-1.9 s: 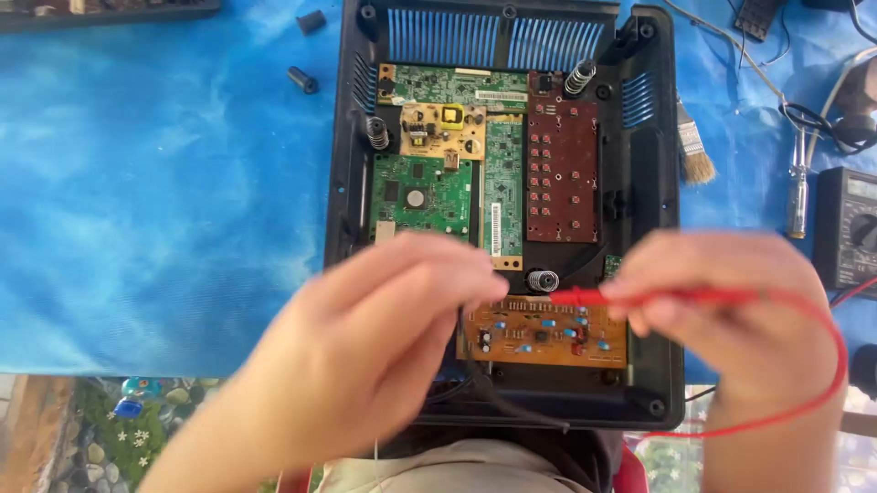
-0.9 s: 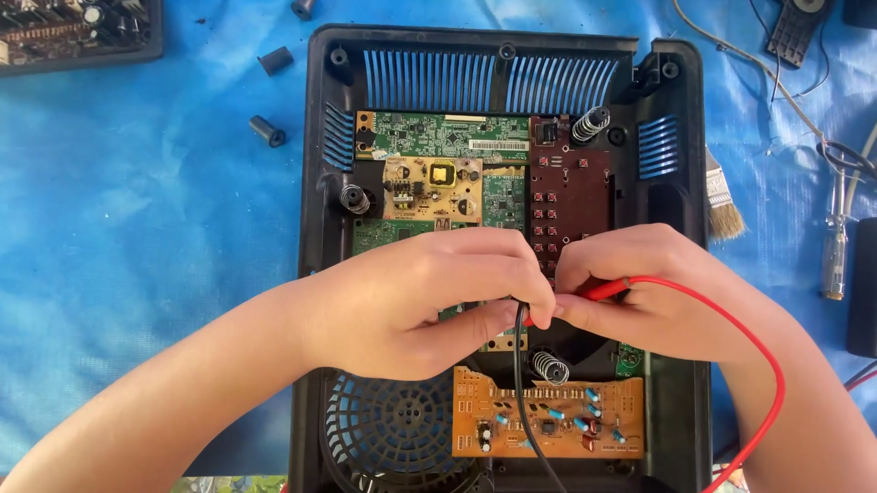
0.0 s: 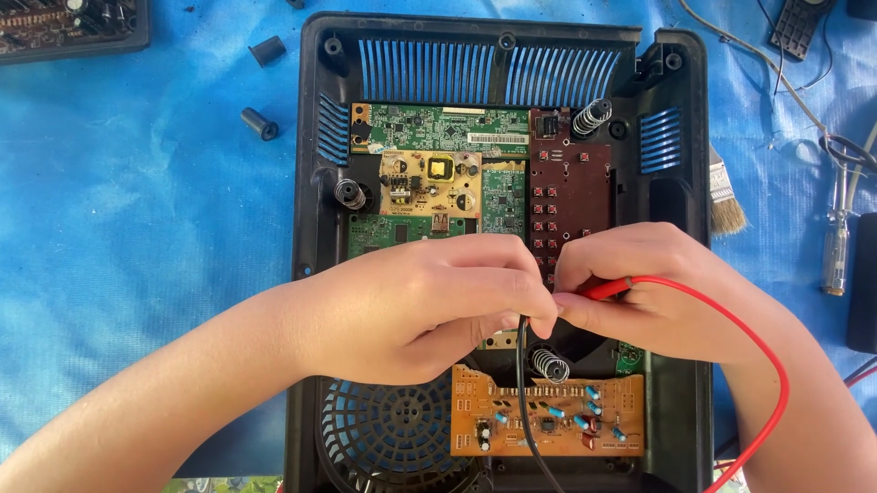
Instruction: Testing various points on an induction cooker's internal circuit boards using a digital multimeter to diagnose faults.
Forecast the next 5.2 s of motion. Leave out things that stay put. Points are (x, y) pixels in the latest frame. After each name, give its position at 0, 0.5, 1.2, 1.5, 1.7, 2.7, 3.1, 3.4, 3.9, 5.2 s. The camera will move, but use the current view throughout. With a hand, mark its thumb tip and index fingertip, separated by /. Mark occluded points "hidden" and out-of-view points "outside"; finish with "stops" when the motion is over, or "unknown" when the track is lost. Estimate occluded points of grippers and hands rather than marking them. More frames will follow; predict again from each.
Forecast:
red multimeter probe: (589, 294) (586, 294) (588, 293) (592, 288) (593, 288) (654, 241) (628, 230) (627, 227) (619, 230) (621, 231)
black multimeter probe: (523, 322) (522, 324) (521, 321) (522, 320) (520, 314) (496, 276) (551, 244) (540, 256) (536, 263) (531, 271)
left hand: (503, 310)/(547, 335) (502, 313)/(546, 336) (498, 307)/(546, 331) (498, 305)/(543, 330) (496, 300)/(548, 322) (496, 264)/(544, 277) (540, 239)/(587, 249) (534, 247)/(580, 257) (524, 256)/(573, 263) (520, 262)/(572, 264)
right hand: (553, 301)/(569, 309) (551, 301)/(567, 307) (550, 305)/(569, 310) (553, 292)/(576, 298) (552, 294)/(571, 298) (661, 191)/(648, 230) (609, 199)/(624, 233) (602, 197)/(619, 232) (591, 205)/(612, 236) (597, 204)/(616, 236)

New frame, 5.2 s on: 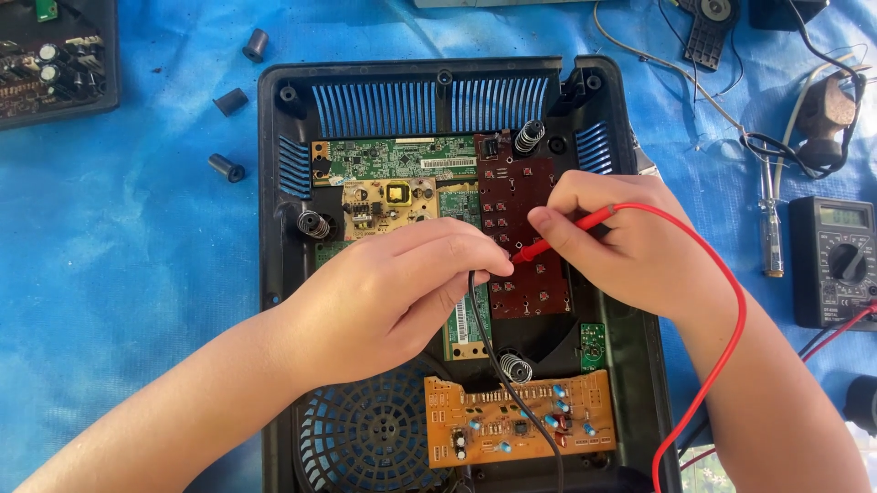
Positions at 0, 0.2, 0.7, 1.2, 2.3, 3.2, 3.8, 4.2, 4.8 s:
red multimeter probe: (562, 236) (568, 242) (568, 253) (567, 258) (568, 258) (561, 264) (565, 264) (567, 269) (567, 273)
black multimeter probe: (471, 277) (475, 288) (484, 306) (483, 315) (481, 316) (479, 302) (483, 323) (484, 329) (483, 334)
left hand: (461, 270)/(506, 267) (467, 278)/(508, 282) (473, 296)/(511, 297) (475, 296)/(511, 299) (477, 302)/(514, 304) (465, 294)/(510, 292) (476, 309)/(511, 315) (476, 313)/(513, 316) (469, 313)/(513, 319)
right hand: (537, 213)/(559, 241) (544, 216)/(570, 246) (530, 243)/(566, 261) (524, 249)/(563, 263) (523, 251)/(556, 265) (537, 242)/(578, 266) (525, 249)/(578, 267) (521, 262)/(558, 275) (517, 268)/(553, 281)

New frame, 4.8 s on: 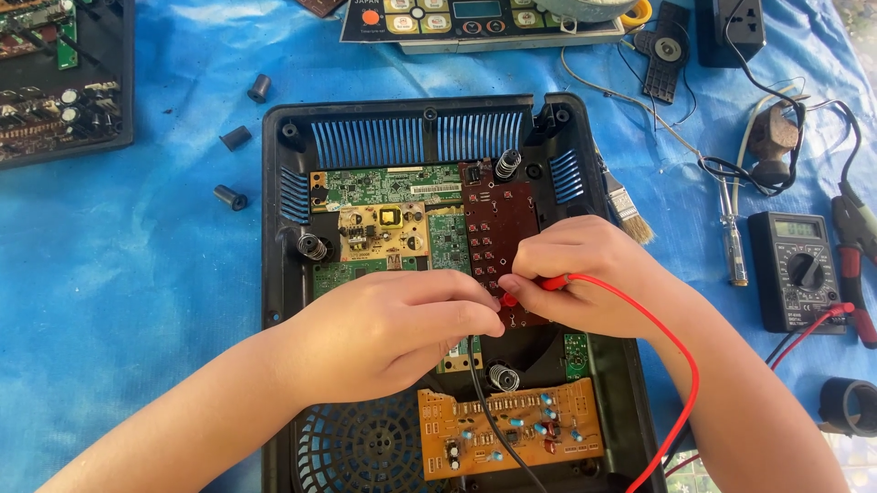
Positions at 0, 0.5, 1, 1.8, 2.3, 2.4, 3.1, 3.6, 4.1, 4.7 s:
red multimeter probe: (545, 285) (545, 291) (544, 296) (546, 307) (544, 304) (545, 304) (543, 236) (560, 208) (563, 207) (550, 194)
black multimeter probe: (470, 341) (471, 340) (471, 335) (469, 322) (459, 305) (463, 310) (436, 261) (507, 191) (494, 197) (478, 186)
left hand: (457, 322)/(497, 327) (455, 323)/(496, 327) (461, 324)/(496, 324) (461, 315)/(494, 313) (454, 306)/(490, 295) (458, 310)/(493, 299) (438, 264)/(469, 251) (495, 195)/(528, 190) (479, 200)/(513, 191) (469, 186)/(502, 179)
right hand: (500, 282)/(533, 292) (501, 284)/(548, 294) (498, 292)/(543, 299) (500, 297)/(543, 304) (503, 302)/(537, 300) (499, 305)/(532, 304) (519, 244)/(524, 237) (552, 186)/(567, 208) (547, 196)/(553, 206) (528, 200)/(531, 191)

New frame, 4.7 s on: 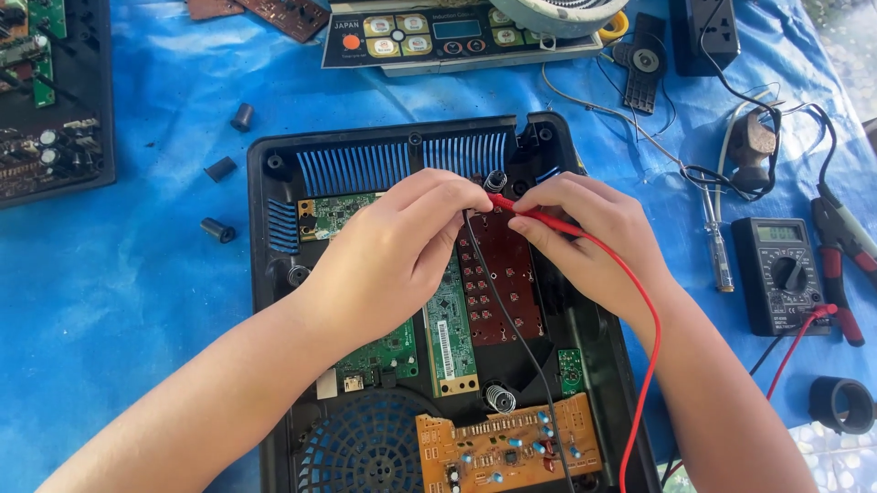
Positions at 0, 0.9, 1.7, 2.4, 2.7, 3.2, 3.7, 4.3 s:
red multimeter probe: (536, 216) (532, 226) (533, 227) (544, 234) stops
black multimeter probe: (465, 216) (473, 225) (475, 228) (480, 233) (483, 237) stops
left hand: (455, 217)/(487, 208) (455, 225)/(484, 213) (451, 229)/(488, 215) (454, 228)/(489, 216) (456, 231)/(488, 221) (459, 231)/(490, 226) stops
right hand: (515, 223)/(517, 214) (512, 230)/(506, 219) (511, 230)/(503, 220) (521, 230)/(520, 231) (514, 239)/(510, 233) stops

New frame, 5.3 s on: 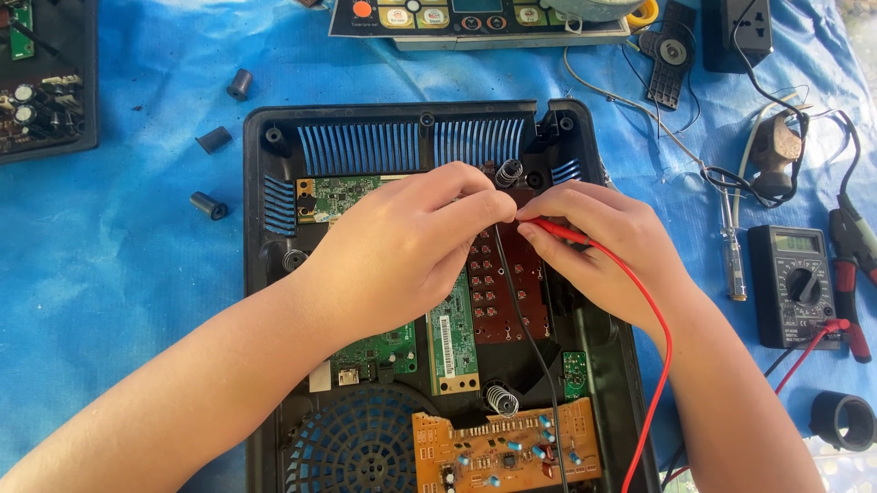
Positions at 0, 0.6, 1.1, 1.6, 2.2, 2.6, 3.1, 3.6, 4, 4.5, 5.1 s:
red multimeter probe: (555, 229) (569, 218) (571, 220) (570, 222) (568, 222) (570, 220) (568, 217) (568, 217) (579, 224) (584, 260) (583, 265)
black multimeter probe: (495, 230) (496, 230) (500, 251) (500, 255) (500, 256) (503, 254) (498, 248) (494, 237) (494, 234) (509, 261) (514, 288)
left hand: (464, 220)/(502, 213) (472, 222)/(508, 214) (477, 245)/(516, 236) (480, 248)/(516, 238) (480, 251)/(515, 241) (480, 244)/(516, 237) (476, 243)/(512, 233) (476, 239)/(513, 226) (475, 233)/(514, 222) (493, 255)/(531, 247) (497, 278)/(532, 274)
right hand: (527, 227)/(521, 222) (559, 204)/(561, 217) (560, 201)/(570, 220) (554, 204)/(567, 221) (552, 205)/(565, 222) (560, 200)/(570, 218) (558, 200)/(565, 216) (556, 201)/(565, 212) (574, 197)/(589, 228) (574, 222)/(595, 268) (558, 232)/(588, 270)

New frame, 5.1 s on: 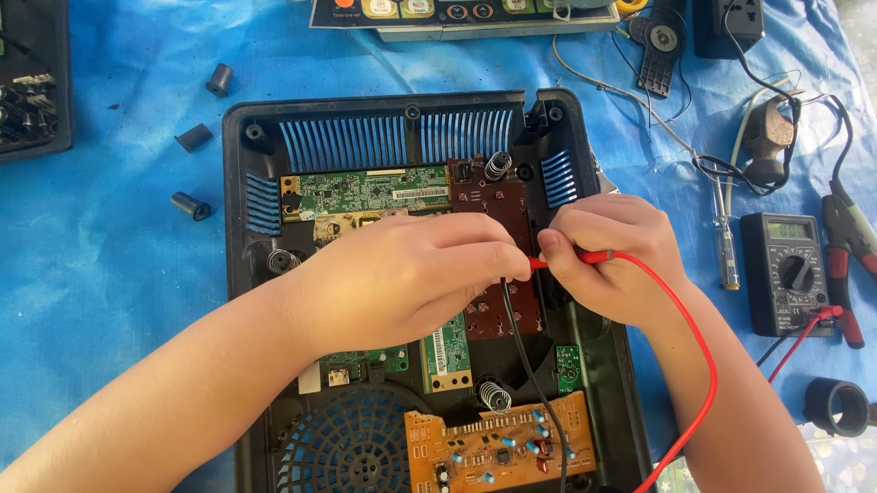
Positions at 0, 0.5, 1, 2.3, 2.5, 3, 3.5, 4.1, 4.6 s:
red multimeter probe: (573, 259) (572, 259) (571, 258) (569, 245) (568, 244) (591, 241) (591, 240) (591, 241) (583, 283)
black multimeter probe: (503, 283) (504, 289) (506, 292) (504, 285) (503, 283) (507, 255) (503, 252) (501, 248) (508, 299)
left hand: (485, 274)/(520, 269) (481, 276)/(522, 272) (470, 275)/(518, 277) (477, 272)/(520, 270) (476, 271)/(521, 267) (478, 244)/(520, 239) (464, 242)/(513, 238) (466, 241)/(515, 231) (495, 290)/(528, 292)
right hand: (547, 226)/(579, 263) (549, 225)/(580, 262) (548, 224)/(585, 262) (552, 208)/(583, 249) (552, 208)/(583, 249) (604, 220)/(580, 243) (599, 220)/(578, 243) (598, 221)/(577, 243) (593, 244)/(564, 281)

